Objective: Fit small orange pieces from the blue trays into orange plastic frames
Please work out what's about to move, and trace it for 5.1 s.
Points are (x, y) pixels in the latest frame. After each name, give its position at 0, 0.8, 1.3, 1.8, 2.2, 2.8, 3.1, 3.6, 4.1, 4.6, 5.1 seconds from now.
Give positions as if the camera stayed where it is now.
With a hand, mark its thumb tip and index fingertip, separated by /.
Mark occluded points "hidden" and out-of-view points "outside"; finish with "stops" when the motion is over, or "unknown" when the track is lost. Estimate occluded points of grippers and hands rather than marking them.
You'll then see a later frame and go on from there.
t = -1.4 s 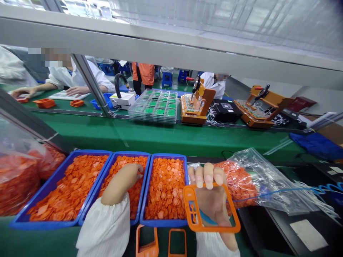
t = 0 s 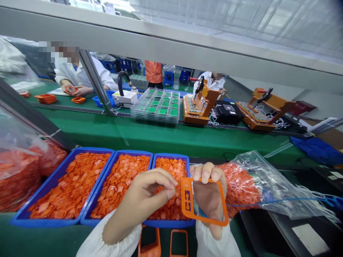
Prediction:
orange plastic frame: (204, 201) (194, 202) (190, 202) (219, 204) (222, 204) (222, 200) (220, 199) (220, 198) (218, 194) (215, 193) (205, 194)
small orange button piece: (186, 186) hidden hidden (199, 187) (202, 187) (201, 184) (200, 184) (200, 183) (199, 180) (196, 179) (188, 180)
small orange button piece: (173, 188) (180, 188) (177, 188) (200, 199) (203, 199) (203, 196) (201, 196) (202, 194) (200, 191) (198, 189) (189, 189)
small orange button piece: hidden hidden hidden hidden hidden hidden hidden hidden (174, 180) (169, 185) (183, 201)
left hand: (175, 190)/(176, 192) (182, 185)/(178, 177) (182, 183)/(183, 190) (163, 177)/(169, 182) (166, 172)/(171, 176) (163, 195)/(166, 191) (160, 195)/(165, 193) (163, 191)/(167, 191) (176, 181)/(173, 183) (170, 182)/(175, 183) (188, 205)/(187, 204)
right hand: outside/(213, 180) (194, 252)/(205, 185) (183, 252)/(202, 187) (221, 242)/(223, 182) (188, 214)/(223, 176) (183, 212)/(221, 172) (247, 253)/(224, 176) outside/(227, 175) (253, 249)/(227, 173) (249, 244)/(222, 173) (224, 247)/(215, 174)

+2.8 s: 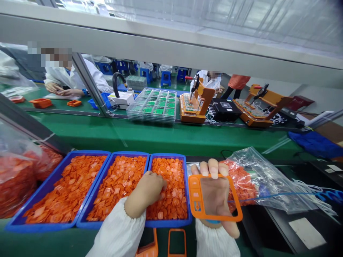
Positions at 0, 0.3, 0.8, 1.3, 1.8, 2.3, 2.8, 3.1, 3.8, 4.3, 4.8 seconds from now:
orange plastic frame: (215, 197) (212, 198) (211, 197) (207, 192) (203, 191) (190, 192) (175, 193) (174, 195) (199, 197) (204, 202) hidden
small orange button piece: (195, 182) (193, 182) (193, 181) (192, 179) (189, 177) (182, 178) (176, 178) (175, 180) (187, 182) (188, 183) hidden
small orange button piece: (196, 194) (194, 194) (195, 192) (193, 189) (190, 188) (183, 188) (176, 187) (175, 190) (188, 194) (189, 196) hidden
small orange button piece: hidden hidden hidden (167, 179) (161, 185) (174, 200) (175, 197) (176, 200) (189, 207) (190, 209) hidden
left hand: (160, 195)/(164, 191) (158, 195)/(163, 193) (161, 191)/(165, 191) (169, 180)/(167, 182) (162, 182)/(168, 183) (179, 204)/(179, 203) (178, 195)/(174, 176) (180, 197)/(183, 199) (178, 204)/(176, 213) (179, 208)/(177, 208) outside
right hand: (177, 211)/(214, 170) (237, 249)/(217, 174) (251, 253)/(220, 173) (244, 245)/(219, 170) (239, 240)/(215, 170) (216, 244)/(208, 172) (196, 240)/(201, 175) (197, 245)/(198, 176) (231, 256)/(214, 176) outside/(211, 176) outside/(196, 247)

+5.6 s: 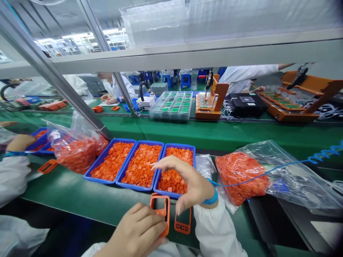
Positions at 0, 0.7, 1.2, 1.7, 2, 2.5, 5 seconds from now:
orange plastic frame: (160, 214) (158, 205) stops
orange plastic frame: (183, 219) (183, 219) (182, 222) (182, 226) (173, 193) (179, 192) (206, 179)
left hand: (167, 234)/(166, 228) (167, 216)/(164, 214) unknown
right hand: (176, 232)/(156, 171) (197, 201)/(177, 163) (198, 201)/(178, 165) (194, 198)/(177, 165) (190, 225)/(164, 172) (207, 228)/(173, 176) (192, 190)/(201, 160)

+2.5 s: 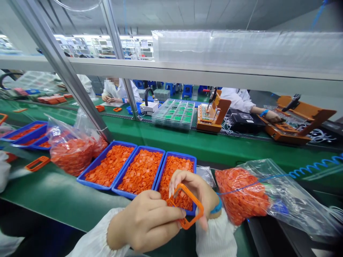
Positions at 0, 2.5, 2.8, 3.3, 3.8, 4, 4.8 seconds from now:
orange plastic frame: (185, 206) (211, 194) (214, 203) (219, 217) (214, 229) (212, 224) (214, 195)
small orange button piece: hidden hidden hidden hidden (107, 158) (111, 155) (179, 178)
left hand: (177, 221)/(181, 227) (114, 165)/(113, 167) (115, 166)/(115, 166) (116, 165)/(115, 166) (107, 158)/(107, 159) (110, 157)/(108, 156) (180, 179)/(180, 179)
right hand: (214, 249)/(179, 188) (200, 206)/(206, 173) (214, 212)/(206, 181) (229, 208)/(218, 193) (240, 235)/(209, 208) (237, 229)/(210, 204) (222, 190)/(220, 178)

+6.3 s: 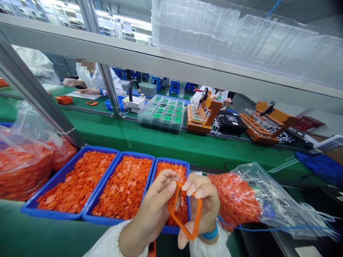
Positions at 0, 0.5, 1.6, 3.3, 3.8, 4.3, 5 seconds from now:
orange plastic frame: (185, 209) (182, 209) (208, 220) hidden hidden (207, 208) (203, 205)
small orange button piece: (176, 186) (175, 186) (188, 216) hidden hidden (187, 200) (184, 196)
left hand: (177, 182)/(176, 176) (175, 182)/(173, 204) (171, 189)/(170, 192) (124, 171)/(112, 171) (136, 173)/(135, 176) (138, 178)/(140, 177) (147, 170)/(148, 171)
right hand: outside/(196, 196) (176, 255)/(191, 197) outside/(201, 190) unknown

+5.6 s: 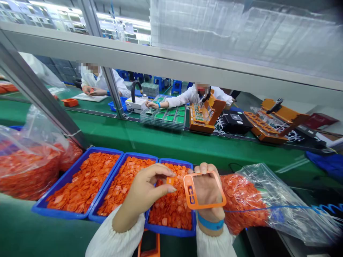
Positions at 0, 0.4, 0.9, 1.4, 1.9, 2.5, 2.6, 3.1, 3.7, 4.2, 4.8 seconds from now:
orange plastic frame: (205, 190) (199, 187) (197, 191) (194, 199) (189, 202) (190, 206) (189, 202) (187, 203) (194, 204) (193, 202) (198, 203)
small orange button piece: (171, 181) (169, 184) (176, 188) (182, 195) (178, 196) (181, 195) (180, 192) (179, 191) (182, 195) (183, 195) (185, 198)
left hand: (177, 187)/(173, 176) (177, 192)/(172, 184) (179, 189)/(178, 190) (185, 198)/(183, 197) (180, 196)/(176, 194) (181, 196)/(182, 182) (185, 194)/(192, 184) (181, 185)/(189, 189) (183, 189)/(188, 193) (187, 189)/(191, 192) (186, 195)/(190, 182)
right hand: (222, 223)/(209, 171) (211, 210)/(204, 171) (207, 227)/(202, 175) (203, 254)/(197, 182) (191, 256)/(193, 185) (177, 254)/(196, 189) (179, 246)/(196, 187) (172, 243)/(194, 188) (193, 254)/(200, 186) (187, 247)/(199, 185) outside/(206, 186)

